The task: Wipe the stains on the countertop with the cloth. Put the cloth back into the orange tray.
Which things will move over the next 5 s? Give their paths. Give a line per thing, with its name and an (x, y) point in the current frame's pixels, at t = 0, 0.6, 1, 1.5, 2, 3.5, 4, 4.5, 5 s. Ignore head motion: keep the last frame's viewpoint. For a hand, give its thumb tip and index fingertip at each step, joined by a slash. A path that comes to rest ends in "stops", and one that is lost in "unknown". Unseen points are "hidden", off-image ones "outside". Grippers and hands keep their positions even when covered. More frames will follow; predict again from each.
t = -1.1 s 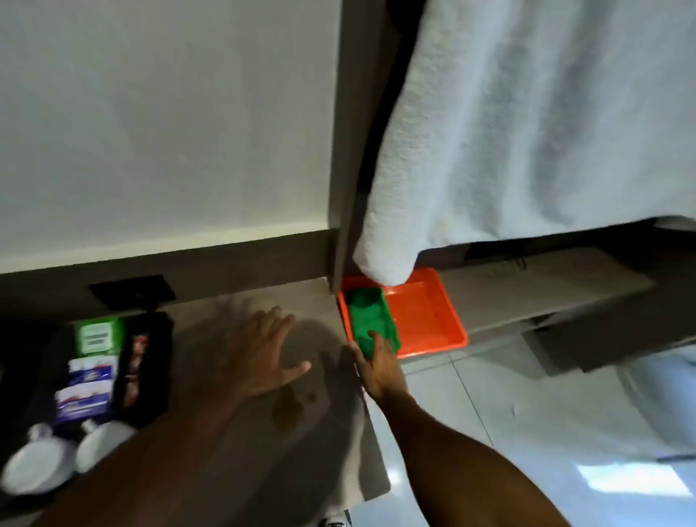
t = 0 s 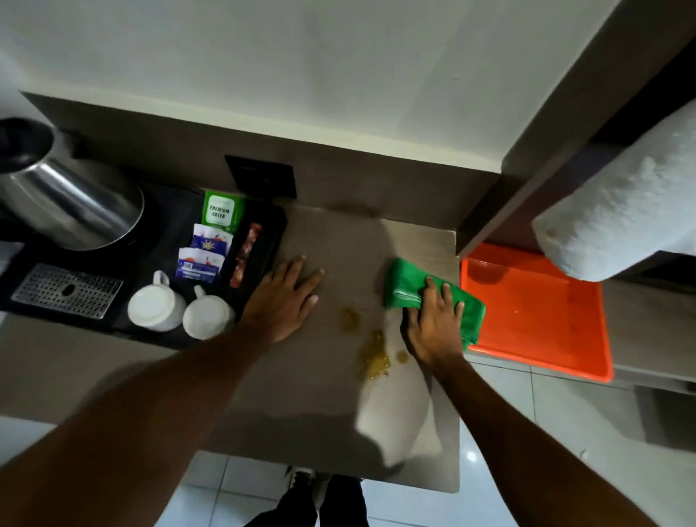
green cloth: (434, 301) (413, 282) (400, 272) (406, 314) (418, 319) (376, 428) (362, 451) (507, 310) (493, 301)
left hand: (313, 296)/(317, 272) (312, 318)/(313, 284) (311, 316)/(314, 284) (310, 318)/(313, 285) (310, 315)/(313, 284) (307, 327)/(310, 297) (339, 322)/(333, 289) (425, 254)/(409, 203) (435, 256)/(418, 206)
right hand: (409, 307)/(422, 291) (378, 263)/(400, 251) (369, 271)/(377, 249) (372, 309)/(384, 287) (382, 311)/(395, 286) (329, 448)/(341, 406) (370, 488)/(348, 450) (528, 305)/(517, 301) (507, 291)/(510, 294)

